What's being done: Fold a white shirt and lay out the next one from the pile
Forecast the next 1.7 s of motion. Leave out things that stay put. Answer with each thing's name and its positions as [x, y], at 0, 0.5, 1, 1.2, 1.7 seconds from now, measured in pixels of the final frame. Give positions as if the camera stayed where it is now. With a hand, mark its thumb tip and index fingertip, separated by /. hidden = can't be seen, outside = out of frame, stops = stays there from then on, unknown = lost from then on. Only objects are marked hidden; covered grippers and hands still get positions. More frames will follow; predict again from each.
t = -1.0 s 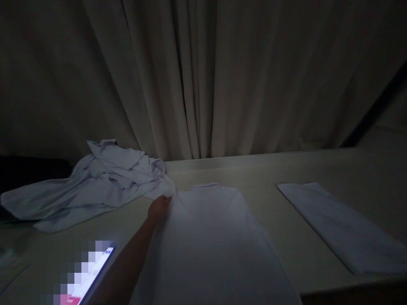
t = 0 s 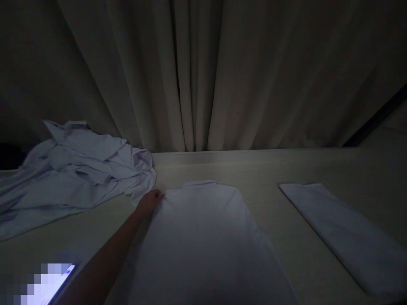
white collared shirt: [200, 247] [201, 242] [199, 242] [200, 236] [199, 235]
left hand: [165, 193]/[164, 195] [163, 188]/[160, 192] [159, 193]/[156, 199] [165, 193]/[163, 190] [181, 203]/[175, 191]

